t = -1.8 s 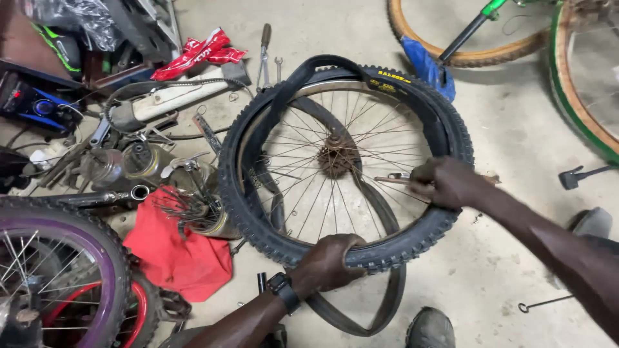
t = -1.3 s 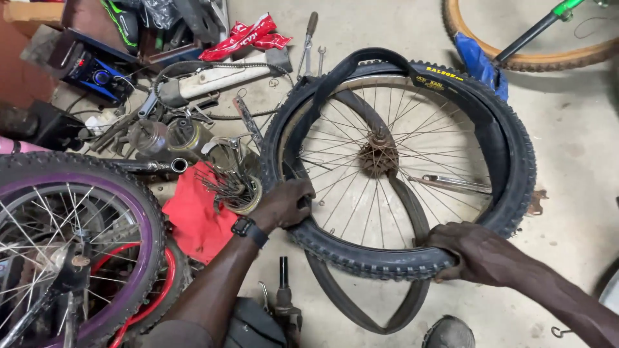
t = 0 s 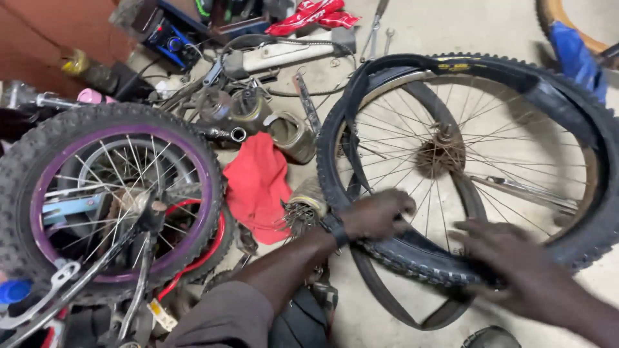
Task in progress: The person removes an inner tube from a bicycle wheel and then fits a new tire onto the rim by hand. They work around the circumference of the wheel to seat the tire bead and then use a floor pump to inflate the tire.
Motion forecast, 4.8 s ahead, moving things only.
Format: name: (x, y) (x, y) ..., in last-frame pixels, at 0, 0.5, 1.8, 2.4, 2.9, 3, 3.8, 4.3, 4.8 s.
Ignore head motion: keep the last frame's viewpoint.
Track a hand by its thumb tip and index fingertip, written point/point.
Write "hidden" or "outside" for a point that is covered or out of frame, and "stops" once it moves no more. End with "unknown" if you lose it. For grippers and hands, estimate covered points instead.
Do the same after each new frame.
bicycle wheel with black knobby tire: (455, 162) (447, 160) (446, 162) (453, 156) (443, 155) (438, 158) (441, 168) (444, 167) (438, 177)
black inner tube: (352, 135) (348, 147) (351, 150) (352, 151) (349, 152) (348, 158) (369, 166) (378, 167) (366, 169)
jar of metal spokes: (306, 205) (300, 206) (283, 165) (272, 153) stops
left hand: (407, 225)/(408, 218) (304, 214)/(309, 183) (284, 166)/(272, 156) (286, 195)/(266, 187) (345, 200)/(351, 189) (346, 206)/(351, 197) (372, 258)/(381, 240) (378, 264)/(392, 236) (375, 276)/(382, 249)
right hand: (465, 295)/(450, 234) (424, 281)/(416, 247) (423, 292)/(420, 257) (418, 278)/(412, 234) (391, 223)/(388, 215) (391, 230)/(386, 225) (415, 298)/(420, 258) (420, 291)/(421, 266) (402, 212)/(394, 213)

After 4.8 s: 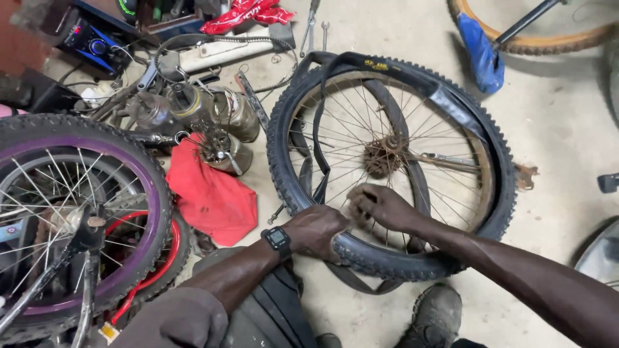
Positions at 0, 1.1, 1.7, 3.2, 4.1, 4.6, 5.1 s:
bicycle wheel with black knobby tire: (387, 160) (377, 158) (390, 165) (389, 167) (386, 177) (395, 166) (399, 160)
black inner tube: (321, 159) (305, 131) (304, 135) (434, 93) (454, 99) (443, 80) (402, 74)
left hand: (340, 260)/(344, 233) (352, 229)/(352, 221) (298, 160)/(267, 136) (302, 180)/(267, 151) (301, 168)/(272, 146) (300, 179)/(289, 205) (295, 176)/(285, 188)
right hand: (358, 196)/(352, 198) (308, 206)/(306, 188) (305, 182)/(298, 183) (301, 118)/(284, 120) (363, 167)/(370, 167) (532, 173)/(528, 183) (496, 139)/(496, 122)

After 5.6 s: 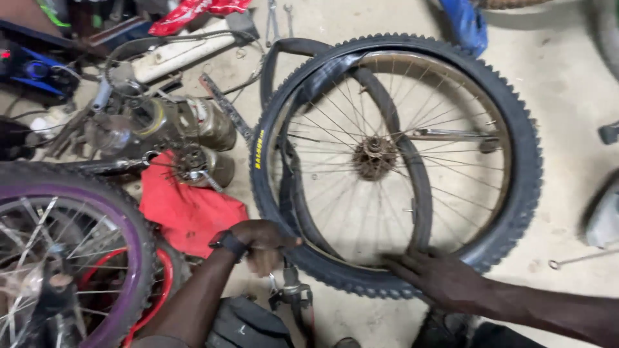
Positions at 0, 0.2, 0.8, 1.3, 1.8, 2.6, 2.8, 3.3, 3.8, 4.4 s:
bicycle wheel with black knobby tire: (383, 162) (392, 175) (393, 169) (389, 168) (390, 170) (389, 177) (387, 177) (381, 181) (376, 189) (382, 184)
black inner tube: (323, 77) (299, 184) (311, 218) (313, 189) (311, 170) (305, 167) (297, 166) (283, 155) (271, 165) (289, 111)
left hand: (298, 240)/(274, 253) (314, 268)/(315, 244) (327, 281)/(336, 245) (371, 293)/(357, 278) (375, 304)/(356, 273) (285, 185)/(251, 177) (282, 189)/(251, 181) (282, 210)/(243, 188) (277, 217)/(239, 193) (282, 226)/(242, 201)
right hand: (419, 290)/(386, 259) (470, 289)/(439, 270) (393, 286)/(381, 264) (392, 298)/(394, 292) (407, 305)/(404, 294) (328, 245)/(320, 236) (317, 253)/(304, 245) (306, 240)/(301, 239) (276, 154)/(262, 144) (298, 110)/(294, 110)

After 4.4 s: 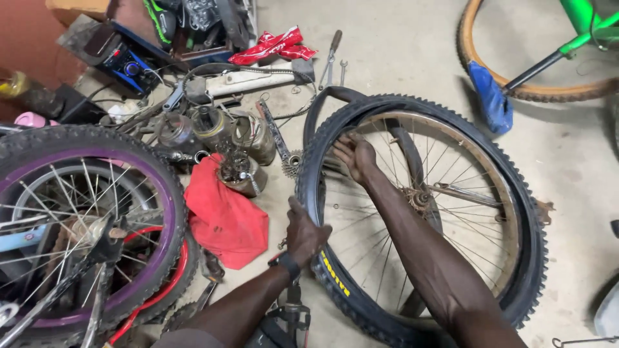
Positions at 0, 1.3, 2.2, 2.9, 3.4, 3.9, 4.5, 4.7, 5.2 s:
black inner tube: (344, 133) (330, 234) (332, 253) (345, 272) (363, 295) (356, 276) hidden hidden hidden
left hand: (324, 227)/(292, 199) (324, 220)/(301, 197) (325, 215)/(301, 196) (326, 216)/(304, 201) (327, 214)/(307, 196) (332, 206)/(307, 194) (330, 212)/(309, 200) stops
right hand: (354, 134)/(348, 134) (349, 146)/(355, 130) (329, 196)/(325, 177) (340, 241)/(324, 228) (350, 261)/(336, 259) (371, 298)/(356, 285) (426, 310)/(417, 312) (440, 325)/(424, 317) (489, 325)/(478, 314)

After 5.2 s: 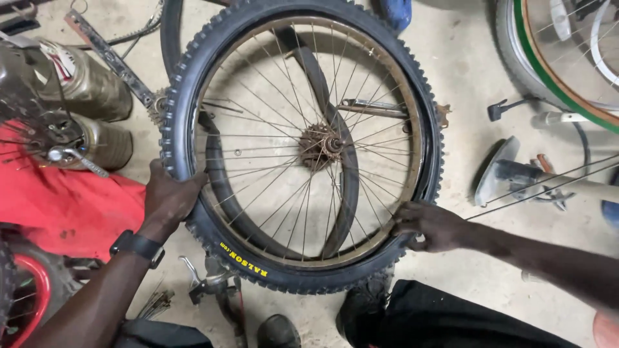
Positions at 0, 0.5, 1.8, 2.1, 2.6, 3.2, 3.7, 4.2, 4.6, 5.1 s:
bicycle wheel with black knobby tire: (313, 147) (313, 141) (314, 148) (317, 149) (313, 148) (345, 121) (299, 203) outside outside hidden
left hand: (202, 174)/(173, 167) (196, 169)/(166, 162) (197, 141)/(172, 149) (185, 132)/(153, 127) (173, 131)/(163, 141) (50, 82)/(110, 120) unknown
right hand: (402, 245)/(392, 236) (408, 213)/(403, 213) (300, 171)/(278, 148) (478, 92)/(477, 91) (432, 63)/(424, 75) outside/(607, 17) outside unknown

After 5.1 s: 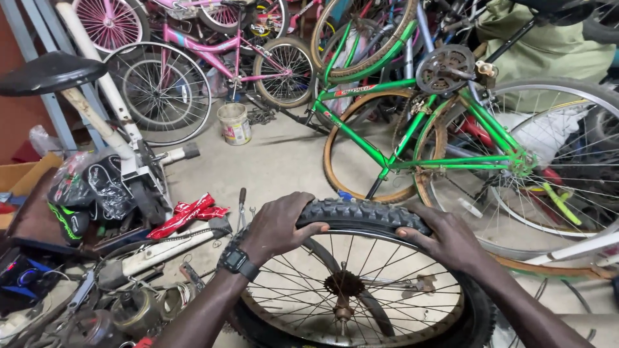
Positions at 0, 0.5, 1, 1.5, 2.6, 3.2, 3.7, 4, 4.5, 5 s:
bicycle wheel with black knobby tire: (348, 284) (351, 287) (352, 292) (354, 288) (360, 293) (357, 291) (357, 294) (354, 295) (356, 293) (350, 296)
left hand: (327, 228)/(312, 204) (340, 221)/(321, 192) (356, 211)/(330, 212) (352, 230)/(341, 200) (358, 236)/(348, 211) (335, 241)/(318, 225) (340, 243)/(325, 217) (333, 243)/(325, 216) (328, 245)/(325, 210) (297, 249)/(289, 229)
right hand: (401, 234)/(408, 215) (401, 222)/(402, 208) (398, 216)/(399, 208) (393, 241)/(386, 207) (403, 245)/(403, 218) (392, 248)/(396, 214) (401, 252)/(406, 226) (399, 257)/(404, 225) (436, 271)/(438, 251) (432, 280)/(434, 245)

